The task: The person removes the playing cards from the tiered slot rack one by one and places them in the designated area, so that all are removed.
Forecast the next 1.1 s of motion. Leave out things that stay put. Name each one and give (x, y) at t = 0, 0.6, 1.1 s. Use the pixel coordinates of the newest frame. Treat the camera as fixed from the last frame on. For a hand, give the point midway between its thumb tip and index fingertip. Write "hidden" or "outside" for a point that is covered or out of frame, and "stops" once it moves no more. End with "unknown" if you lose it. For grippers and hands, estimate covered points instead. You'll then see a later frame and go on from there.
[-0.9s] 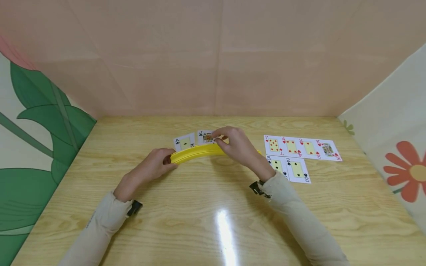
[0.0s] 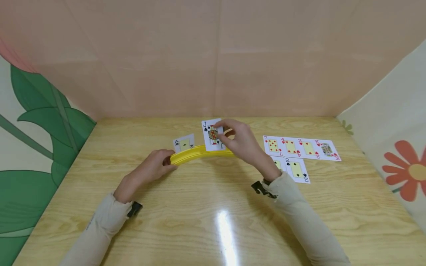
jack of spades playing card: (214, 134) (213, 133) (230, 145)
right hand: (223, 132) (225, 129) (244, 141)

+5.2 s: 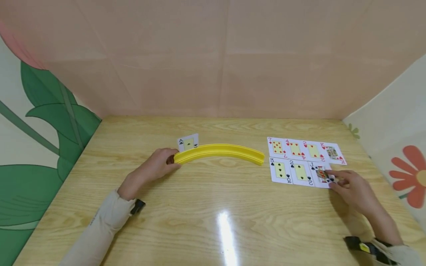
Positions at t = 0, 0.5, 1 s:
right hand: (335, 179) (334, 179) (330, 170)

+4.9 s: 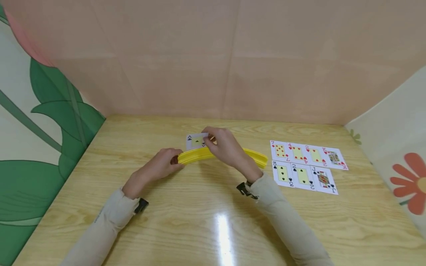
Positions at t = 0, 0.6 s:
right hand: (210, 138) (215, 127)

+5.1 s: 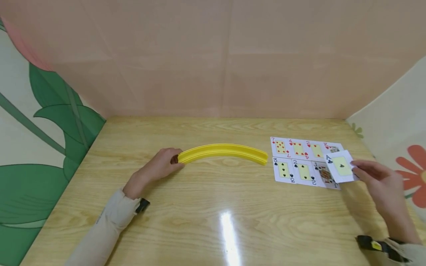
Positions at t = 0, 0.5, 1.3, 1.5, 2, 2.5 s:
ace of clubs playing card: (341, 166) (342, 171) (349, 178) stops
right hand: (362, 165) (358, 169) (367, 181) (366, 181) (364, 181) (362, 182)

